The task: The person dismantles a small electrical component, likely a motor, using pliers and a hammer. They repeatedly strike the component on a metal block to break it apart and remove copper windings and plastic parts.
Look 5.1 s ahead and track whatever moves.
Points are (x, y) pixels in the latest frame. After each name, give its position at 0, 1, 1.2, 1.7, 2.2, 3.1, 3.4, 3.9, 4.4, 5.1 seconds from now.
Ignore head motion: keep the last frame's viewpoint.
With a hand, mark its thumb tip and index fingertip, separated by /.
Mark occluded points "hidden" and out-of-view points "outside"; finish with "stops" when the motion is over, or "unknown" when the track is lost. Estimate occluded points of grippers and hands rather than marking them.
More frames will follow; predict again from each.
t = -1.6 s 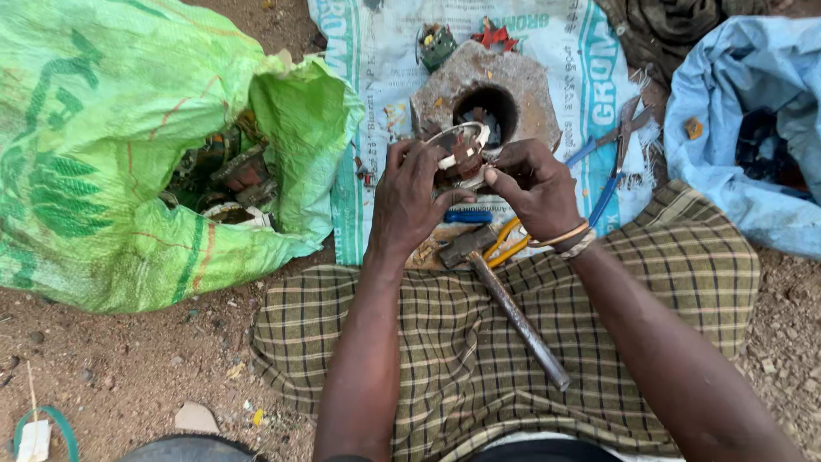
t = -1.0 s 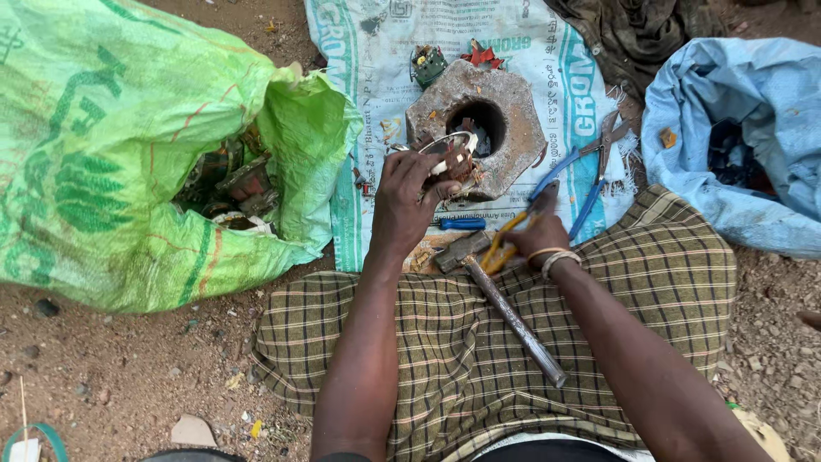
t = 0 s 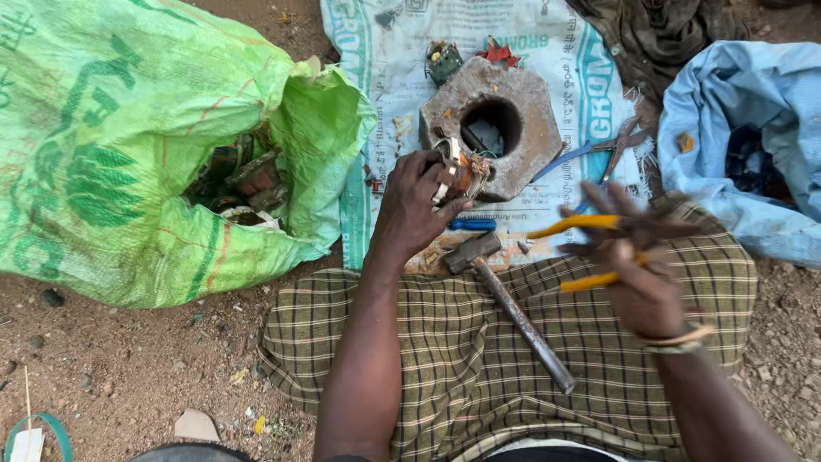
copper-wound component with white plastic frame: (462, 172) (458, 162) (461, 166) (460, 161) (460, 181) (480, 228) (480, 236) (479, 240) (467, 207) (415, 164)
yellow-handled pliers: (616, 239) (506, 258) (501, 258) (513, 255) (568, 238) (577, 247) (591, 266) (574, 272) (566, 216) (528, 245)
left hand: (468, 209)/(450, 172) (468, 193)/(469, 171) (462, 198)/(468, 175) (453, 197)/(466, 171) (464, 217)/(457, 187) (464, 253)/(474, 219) (463, 245)/(469, 231) (475, 242)/(472, 232) (462, 199)/(462, 187) (401, 155)/(401, 152)
right hand: (615, 257)/(603, 202) (497, 225)/(481, 237) (499, 232)/(483, 245) (514, 254)/(493, 236) (561, 239)/(544, 224) (587, 289)/(570, 275) (583, 296)/(564, 300) (559, 298)/(533, 258) (567, 231)/(556, 206) (525, 260)/(522, 241)

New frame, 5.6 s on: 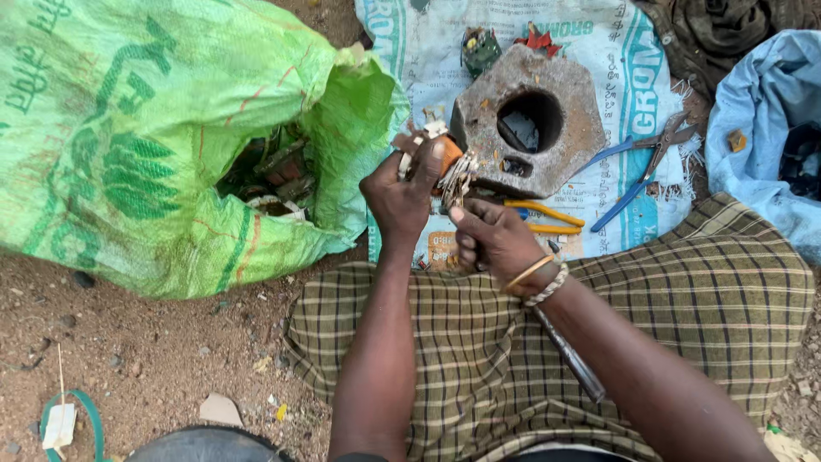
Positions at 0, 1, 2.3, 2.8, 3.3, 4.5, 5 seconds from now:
copper-wound component with white plastic frame: (440, 159) (415, 142) (368, 133) (429, 124) (506, 146) (478, 169) (514, 161)
metal-handled hammer: (552, 330) (552, 330) (552, 330) (552, 330) (552, 330) (534, 305) (684, 270)
left hand: (436, 145)/(425, 155) (402, 129)/(397, 149) (327, 127)/(347, 123) (414, 134)/(423, 145) (497, 194)/(493, 168) (480, 210)/(462, 152) (515, 196)/(488, 141)
right hand: (457, 211)/(452, 227) (537, 249)/(494, 261) (419, 199)/(405, 169) (492, 241)/(496, 228) (517, 239)/(562, 189) (511, 301)/(519, 304) (647, 302)/(662, 262)

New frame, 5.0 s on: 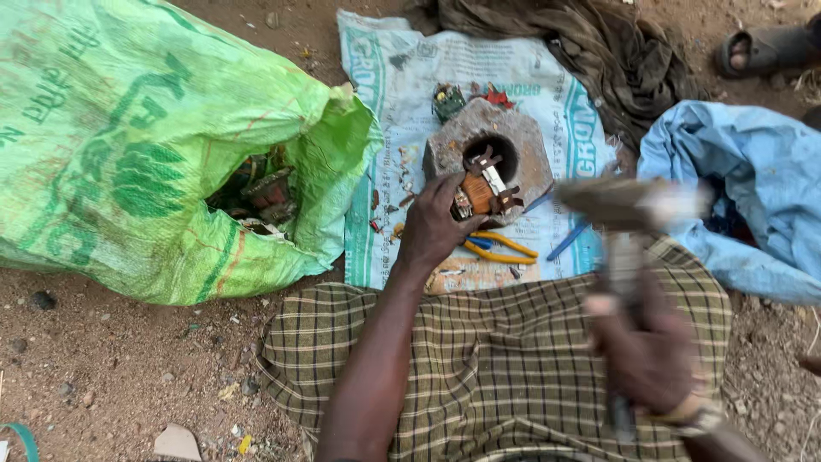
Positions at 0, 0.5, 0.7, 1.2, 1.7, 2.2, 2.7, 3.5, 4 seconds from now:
copper-wound component with white plastic frame: (484, 190) (483, 187) (480, 189) (479, 192) (480, 193) (484, 191) (497, 176) (492, 196) (494, 211)
metal-handled hammer: (625, 269) (650, 167) (666, 259) (658, 236) (726, 145) (678, 164) (676, 197) (551, 311) (491, 346)
left hand: (485, 221)/(461, 173) (485, 222)/(461, 174) (484, 221)/(460, 174) (483, 220)/(460, 173) (486, 228)/(456, 177) (481, 228)/(457, 172) (495, 203)/(478, 154) (489, 200)/(465, 155) (462, 207)/(486, 173)
right hand: (599, 303)/(608, 270) (629, 212)/(632, 202) (650, 204)/(657, 173) (653, 182)/(642, 201) (669, 191)/(647, 218) (598, 199)/(599, 198) (655, 237)/(630, 223) (544, 301)/(539, 320) (479, 253)/(521, 175)

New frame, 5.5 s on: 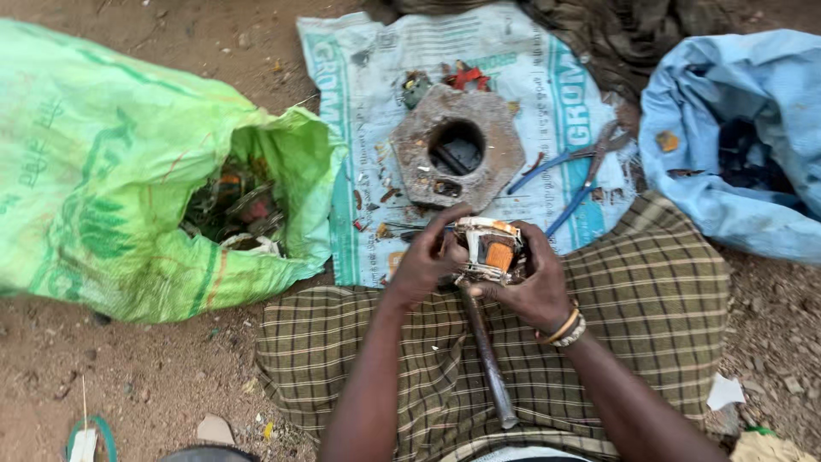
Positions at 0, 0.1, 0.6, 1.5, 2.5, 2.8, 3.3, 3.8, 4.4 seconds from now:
copper-wound component with white plastic frame: (489, 252) (476, 249) (441, 250) (446, 234) (487, 246) (447, 243) (400, 213) (399, 211) (455, 210)
left hand: (468, 244)/(468, 210) (463, 253)/(461, 219) (441, 233)/(437, 222) (458, 256)/(439, 243) (496, 252)/(482, 251) (418, 236)/(442, 239) (361, 213)/(384, 202) (360, 207)/(385, 201) (429, 228)/(444, 219)
right hand: (473, 290)/(506, 221) (474, 295)/(504, 219) (463, 274)/(478, 235) (475, 248)/(484, 219) (519, 191)/(516, 201) (642, 148)/(635, 153) (609, 226)/(616, 216) (683, 202)/(677, 195) (451, 232)/(482, 176)

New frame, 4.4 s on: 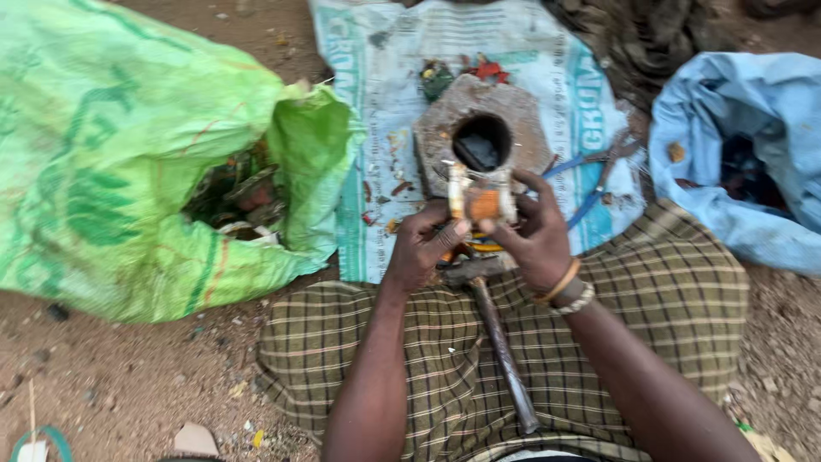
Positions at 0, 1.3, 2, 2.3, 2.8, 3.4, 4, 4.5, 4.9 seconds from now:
copper-wound component with white plastic frame: (481, 201) (445, 190) (428, 175) (417, 172) (446, 213) (416, 212) (351, 181) (408, 205) (377, 195)
metal-handled hammer: (498, 340) (499, 305) (504, 230) (516, 283) (481, 346) stops
dark red copper winding: hidden hidden hidden hidden hidden (432, 205) (432, 212) (440, 247) (400, 254)
broken white plastic half shell: hidden hidden hidden hidden hidden (469, 211) (504, 194) (419, 245) (435, 269)
left hand: (453, 219)/(464, 210) (445, 226)/(419, 147) (442, 204)/(396, 137) (425, 191)/(370, 144) (436, 215)/(417, 172) (412, 194)/(403, 179) (344, 169)/(332, 172) (409, 187)/(388, 172) (383, 179)/(366, 162)
right hand: (479, 225)/(510, 168) (485, 296)/(481, 282) (494, 246)/(516, 187) (508, 287)/(507, 259) (473, 259)/(486, 193) (472, 219)/(483, 204) (526, 199)/(544, 190) (424, 255)/(445, 189) (405, 249)/(398, 242)

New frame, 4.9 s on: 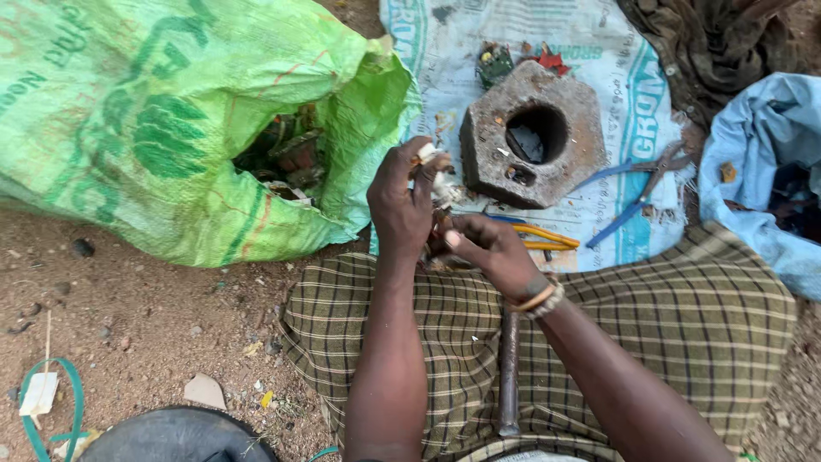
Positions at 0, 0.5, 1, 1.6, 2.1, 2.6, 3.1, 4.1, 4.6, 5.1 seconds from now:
copper-wound component with white plastic frame: (435, 177) (448, 192) (474, 206) (429, 171) (475, 205) (499, 218) (486, 216) (529, 229) (615, 189) (590, 208)
dark red copper winding: (443, 240) (494, 288) (471, 254) (483, 249) (529, 265) stops
broken white plastic half shell: (479, 259) (493, 291) (490, 231) (499, 228) (506, 240) (559, 307) hidden hidden hidden hidden
left hand: (444, 161)/(430, 141) (454, 164)/(439, 153) (491, 189)/(478, 167) (426, 143)/(413, 143) (467, 178)/(465, 163) (492, 235)/(476, 223) (442, 209)/(439, 189) (521, 252)/(522, 217) (555, 237)/(554, 197) (544, 213)/(544, 207)
right hand: (450, 235)/(441, 228) (471, 250)/(474, 249) (506, 225)/(497, 228) (479, 263)/(482, 252) (503, 271)/(521, 235) (578, 337)/(553, 295) (681, 184)/(688, 136) (542, 229)/(535, 205) (615, 206)/(623, 192) (581, 229)/(602, 214)

